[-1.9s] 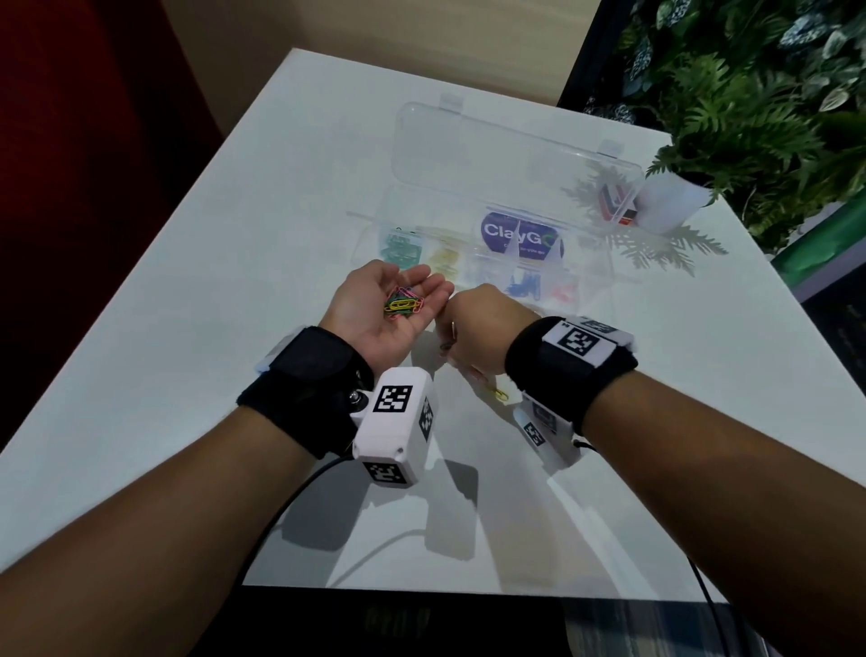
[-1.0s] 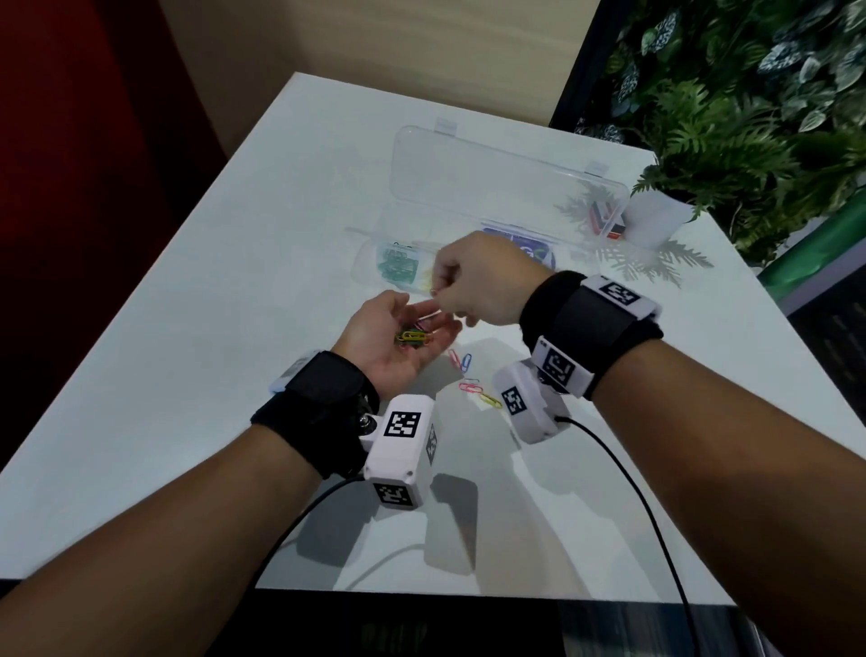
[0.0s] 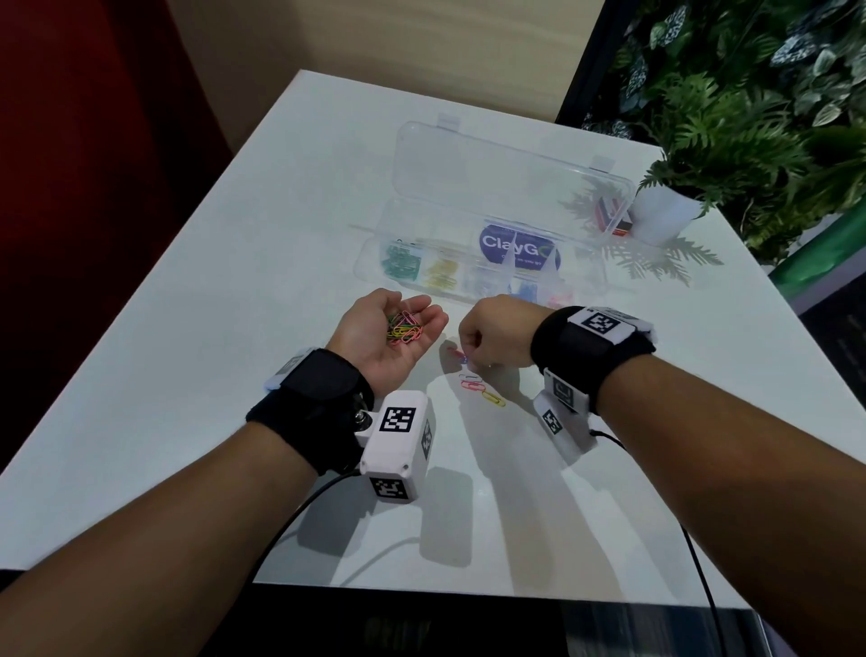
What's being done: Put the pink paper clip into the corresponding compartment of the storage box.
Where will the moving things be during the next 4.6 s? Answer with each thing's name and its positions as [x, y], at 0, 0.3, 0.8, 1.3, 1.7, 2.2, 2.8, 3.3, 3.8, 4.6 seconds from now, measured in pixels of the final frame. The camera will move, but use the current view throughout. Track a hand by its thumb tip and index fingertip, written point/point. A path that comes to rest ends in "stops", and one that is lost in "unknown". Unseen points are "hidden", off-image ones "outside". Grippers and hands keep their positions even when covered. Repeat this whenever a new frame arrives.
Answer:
bunch of colored paper clips: [403, 329] [415, 340] [401, 333] [417, 339] [409, 334] [410, 336] [410, 336] [418, 332] [424, 328] [423, 324]
blue paper clip: [464, 360] [444, 346] [409, 322] [427, 329] hidden hidden hidden hidden hidden hidden
light pink paper clip: [457, 350] [457, 350] [452, 355] [432, 339] [414, 326] [417, 328] [414, 330] [423, 326] [431, 318] [430, 316]
pink paper clip: [472, 385] [472, 385] [472, 385] [472, 385] [469, 383] [468, 378] [467, 372] [466, 374] [575, 257] hidden
left hand: [402, 295]/[430, 299] [415, 297]/[447, 310] [397, 295]/[425, 304] [412, 299]/[445, 312] [406, 300]/[434, 309] [407, 302]/[436, 312] [414, 308]/[431, 318] [421, 300]/[440, 313] [420, 287]/[452, 300] [420, 286]/[451, 298]
right hand: [473, 359]/[476, 361] [444, 311]/[457, 310] [458, 351]/[462, 351] [441, 306]/[460, 307] [469, 386]/[476, 374] [460, 374]/[476, 372] [472, 359]/[470, 352] [472, 365]/[477, 369] [576, 258]/[590, 260] [493, 390]/[501, 382]

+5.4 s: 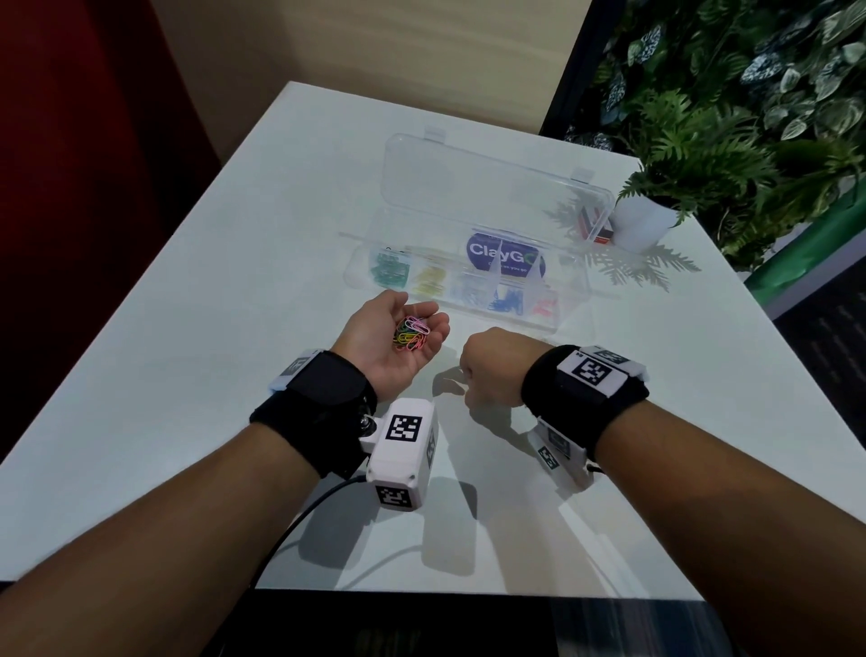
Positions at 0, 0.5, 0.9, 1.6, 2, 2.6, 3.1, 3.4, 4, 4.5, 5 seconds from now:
bunch of colored paper clips: [411, 333] [392, 296] [397, 256] [397, 235] [394, 232] [412, 248] [358, 215] [354, 211] [421, 250] [425, 251] [428, 256]
light pink paper clip: [417, 324] [407, 286] [410, 243] [410, 226] [406, 222] [429, 228] [435, 208] [437, 215] hidden hidden hidden
white paper clip: hidden hidden [420, 238] [459, 204] [463, 232] hidden hidden hidden hidden hidden hidden
left hand: [406, 296]/[437, 308] [386, 261]/[424, 267] [388, 218]/[430, 222] [390, 195]/[429, 205] [386, 192]/[427, 202] [403, 207]/[448, 223] [344, 175]/[386, 183] [340, 171]/[383, 180] [407, 213]/[449, 222] [415, 216]/[455, 224] [414, 223]/[449, 222]
right hand: [469, 393]/[480, 388] [455, 226]/[454, 229] [419, 237]/[418, 236] [469, 203]/[467, 211] [464, 233]/[459, 232] [427, 228]/[431, 227] [436, 208]/[423, 207] [441, 215]/[429, 211] [417, 259]/[438, 260] [415, 251]/[439, 259] [447, 251]/[441, 256]

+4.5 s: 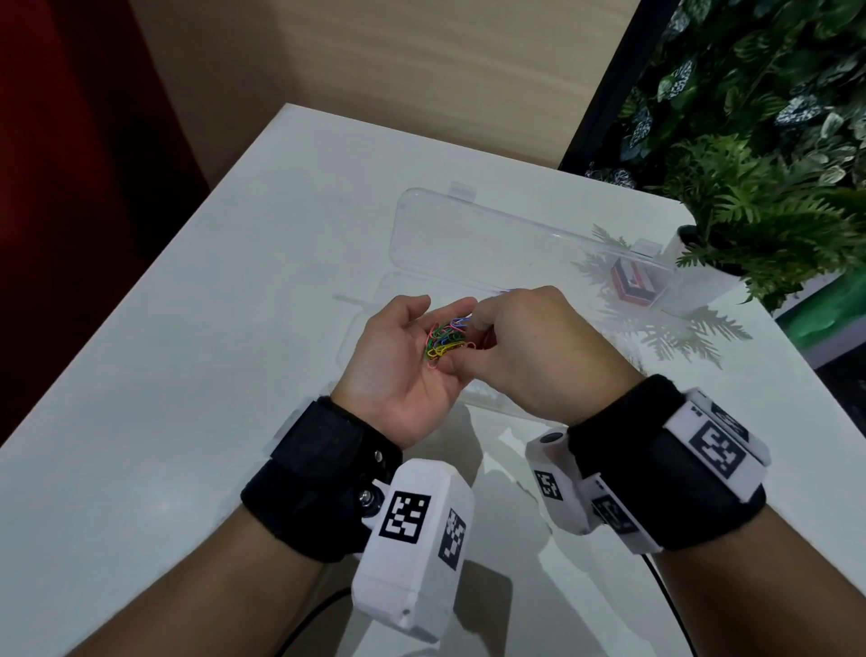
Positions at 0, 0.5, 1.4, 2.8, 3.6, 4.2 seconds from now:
bunch of colored paper clips: [447, 340] [450, 347] [501, 345] [515, 372] [515, 378] [509, 377]
pink paper clip: hidden [471, 339] [610, 356] hidden hidden hidden
left hand: [436, 298]/[485, 303] [433, 306]/[479, 303] [490, 298]/[539, 307] [506, 308]/[562, 336] [509, 306]/[578, 355] [501, 305]/[559, 342]
right hand: [436, 350]/[466, 356] [476, 344]/[467, 347] [625, 357]/[618, 358] [513, 338]/[498, 337] [512, 344]/[524, 345] [500, 359]/[498, 357]

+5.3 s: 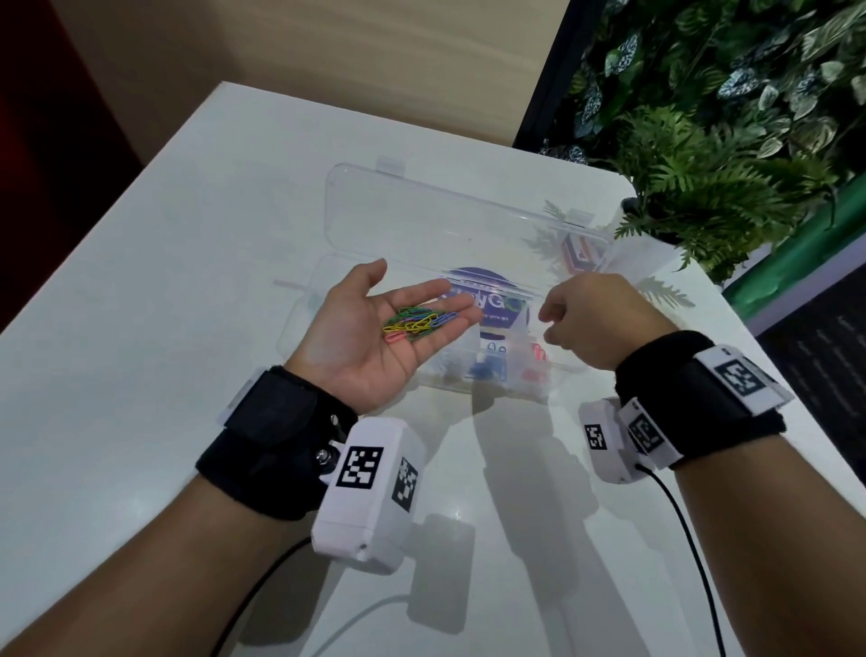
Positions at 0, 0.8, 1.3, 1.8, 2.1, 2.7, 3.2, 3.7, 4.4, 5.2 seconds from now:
bunch of colored paper clips: [415, 322] [398, 315] [409, 324] [418, 323] [418, 317] [408, 317] [400, 312] [409, 325] [406, 321] [393, 305]
blue paper clip: hidden hidden hidden hidden [440, 301] [460, 269] hidden hidden hidden hidden
left hand: [398, 257]/[459, 287] [393, 263]/[443, 277] [410, 292]/[463, 297] [421, 289]/[459, 292] [417, 292]/[463, 289] [409, 280]/[456, 286] [390, 256]/[444, 282] [399, 260]/[457, 294] [395, 255]/[456, 290] [377, 256]/[437, 274]
right hand: [550, 328]/[539, 324] [500, 296]/[500, 304] [430, 310]/[417, 306] [447, 297]/[427, 301] [452, 297]/[434, 295] [484, 268]/[460, 268] [457, 281]/[451, 282] [419, 299]/[412, 297] [446, 275]/[429, 278] [431, 287]/[418, 282]

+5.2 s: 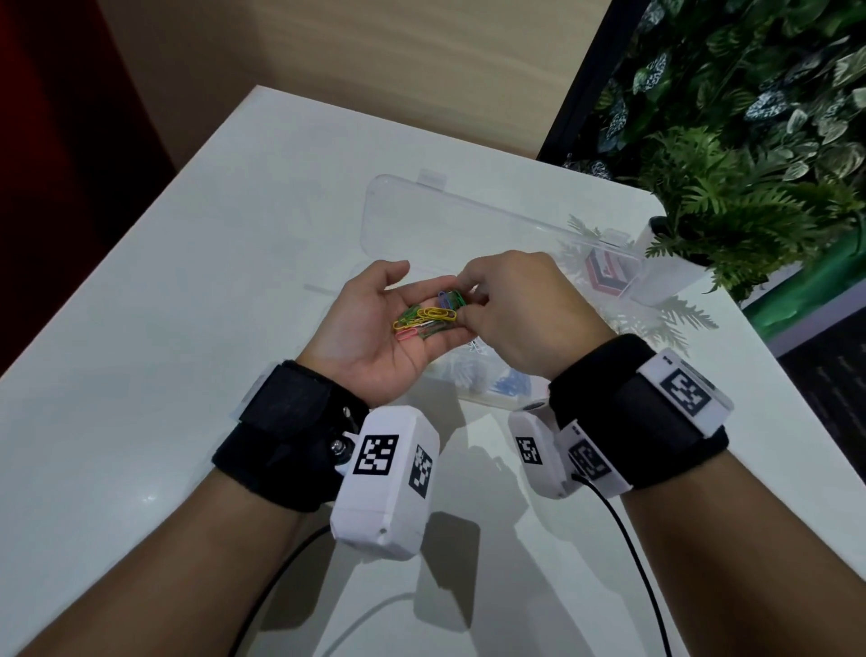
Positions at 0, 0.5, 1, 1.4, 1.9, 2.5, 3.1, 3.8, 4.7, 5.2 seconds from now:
bunch of colored paper clips: [428, 316] [393, 295] [288, 253] [339, 269] [422, 316] [435, 327] [431, 330] [420, 339] [423, 317] [349, 277]
green paper clip: hidden [420, 276] [393, 264] hidden hidden hidden hidden hidden hidden hidden
yellow paper clip: hidden hidden hidden hidden hidden hidden [445, 312] hidden [442, 264] [433, 306]
left hand: [415, 267]/[471, 287] [376, 236]/[436, 262] [259, 194]/[330, 208] [310, 204]/[381, 227] [412, 253]/[477, 288] [426, 266]/[480, 298] [422, 263]/[478, 290] [414, 265]/[472, 292] [397, 251]/[460, 284] [322, 220]/[384, 239]
right hand: [466, 299]/[453, 293] [429, 284]/[429, 293] [400, 271]/[400, 283] [401, 240]/[393, 237] [448, 299]/[450, 305] [463, 303]/[439, 303] [455, 313]/[435, 301] [422, 324]/[399, 325] [449, 263]/[445, 266] [447, 299]/[435, 306]

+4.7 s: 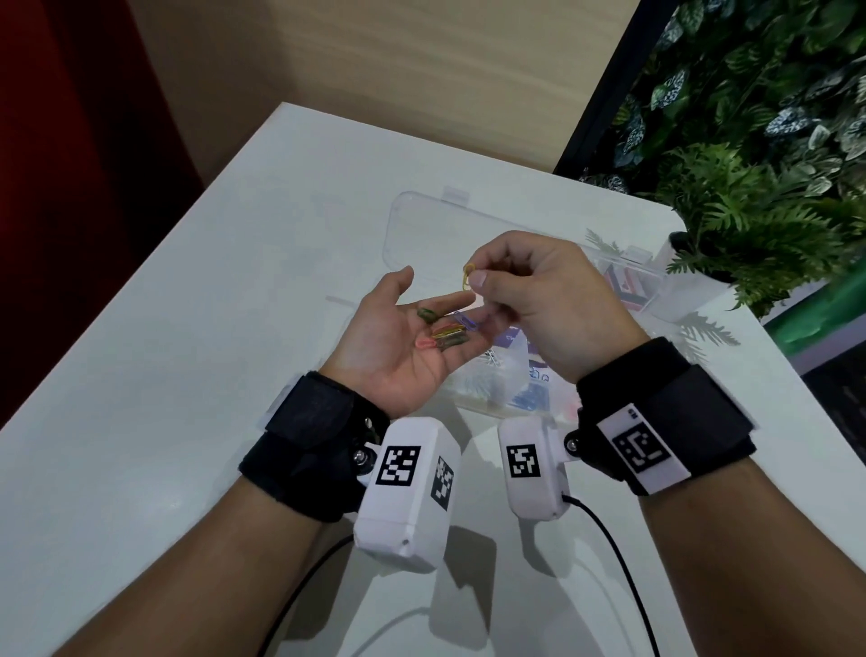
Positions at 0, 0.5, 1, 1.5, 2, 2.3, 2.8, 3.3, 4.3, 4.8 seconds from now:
bunch of colored paper clips: [445, 331] [374, 291] [407, 307] [417, 316] [414, 314] [413, 311] [371, 289] [413, 325] [355, 306] [355, 305]
yellow paper clip: [467, 279] [455, 319] hidden hidden hidden hidden hidden hidden hidden hidden
left hand: [421, 266]/[482, 298] [350, 234]/[409, 253] [384, 248]/[448, 272] [404, 259]/[464, 289] [400, 255]/[465, 283] [396, 254]/[456, 279] [347, 233]/[406, 254] [399, 256]/[452, 284] [329, 235]/[403, 264] [339, 233]/[414, 266]
right hand: [473, 279]/[470, 281] [469, 313]/[456, 320] [439, 292]/[426, 289] [439, 291]/[438, 300] [438, 289]/[438, 297] [443, 293]/[439, 291] [458, 303]/[454, 303] [413, 301]/[403, 302] [373, 313]/[358, 306] [381, 314]/[387, 313]

